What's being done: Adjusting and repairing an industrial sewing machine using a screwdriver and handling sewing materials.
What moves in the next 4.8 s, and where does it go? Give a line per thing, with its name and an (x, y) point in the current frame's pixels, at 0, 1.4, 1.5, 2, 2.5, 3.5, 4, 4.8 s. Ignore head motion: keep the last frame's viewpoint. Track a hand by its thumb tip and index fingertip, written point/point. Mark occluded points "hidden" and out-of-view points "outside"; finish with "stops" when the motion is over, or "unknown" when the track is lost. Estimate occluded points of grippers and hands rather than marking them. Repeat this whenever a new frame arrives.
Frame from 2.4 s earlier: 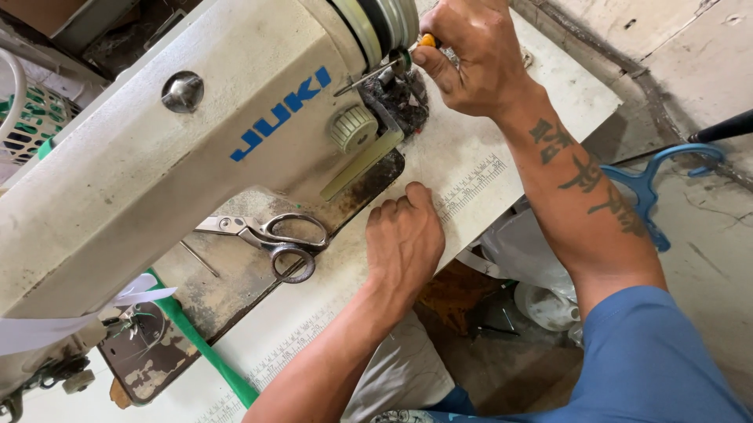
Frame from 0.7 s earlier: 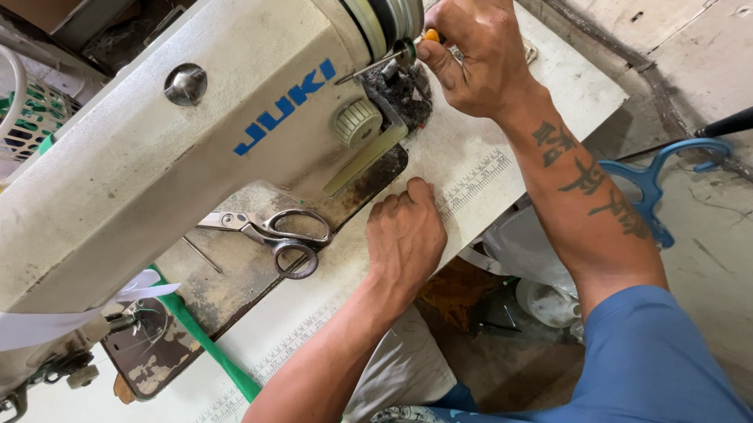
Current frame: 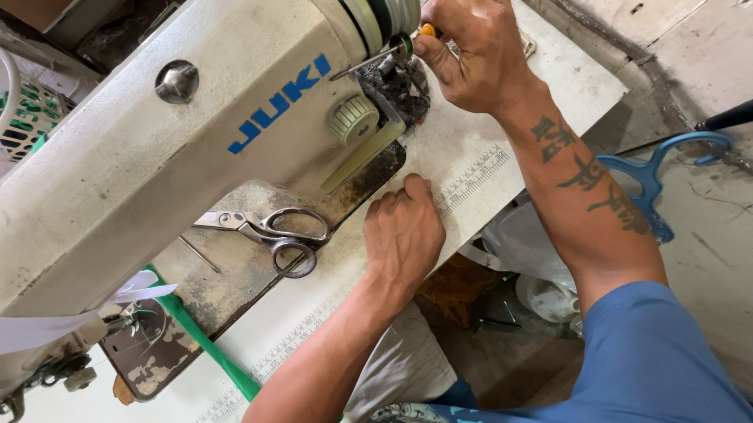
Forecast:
left hand: (423, 188)/(420, 206) (422, 188)/(420, 209) (422, 187)/(419, 209) (422, 186)/(419, 207) (421, 187)/(419, 207) (430, 191)/(431, 192) (425, 191)/(422, 184) (413, 200)/(409, 163)
right hand: (420, 47)/(428, 32) (422, 46)/(432, 37) (422, 45)/(432, 37) (423, 44)/(434, 39) (422, 40)/(437, 43) (456, 52)/(437, 27) (443, 29)/(455, 36) (424, 48)/(436, 34)

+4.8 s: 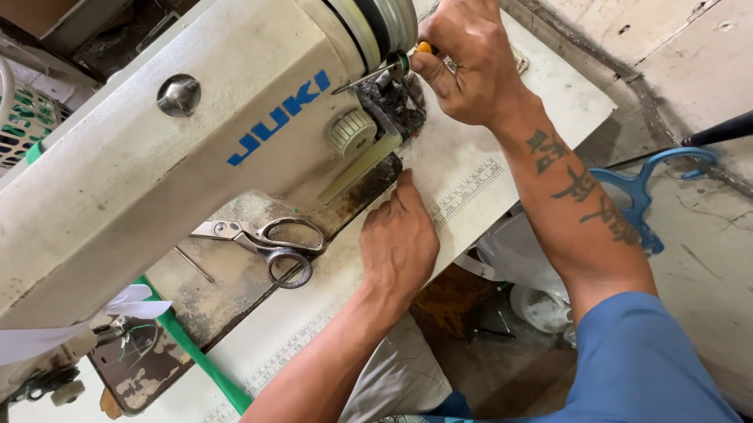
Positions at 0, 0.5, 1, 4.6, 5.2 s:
orange-handled screwdriver: (412, 54) (411, 53) (410, 53) (455, 39) (425, 46)
metal bobbin with green thread: (399, 62) (398, 62) (398, 63) hidden (414, 56)
left hand: (407, 210)/(403, 173) (406, 207)/(403, 170) (407, 209)/(402, 171) (424, 197)/(410, 163) (418, 204)/(409, 163)
right hand: (418, 62)/(429, 49) (416, 63)/(429, 54) (417, 63)/(428, 54) (468, 43)/(469, 39) (431, 50)/(453, 46)

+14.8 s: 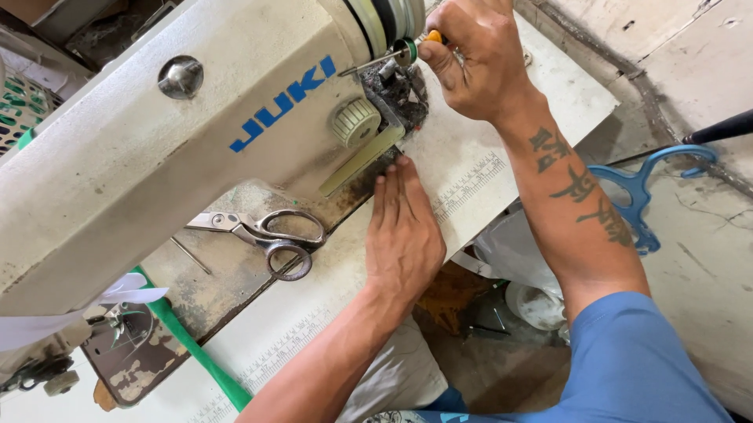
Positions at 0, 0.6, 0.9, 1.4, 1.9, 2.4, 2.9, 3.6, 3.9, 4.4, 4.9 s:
orange-handled screwdriver: (420, 41) (419, 42) (420, 40) (420, 41) (449, 33) (437, 37) (427, 42) stops
metal bobbin with green thread: (405, 51) (404, 52) (406, 49) (405, 52) (439, 38) (428, 44) (413, 51) stops
right hand: (426, 51)/(436, 42) (426, 49)/(435, 43) (425, 50)/(436, 43) (424, 52)/(432, 42) (447, 28)/(465, 40) (439, 36)/(460, 39) (428, 49)/(447, 41) (427, 50)/(441, 43) stops

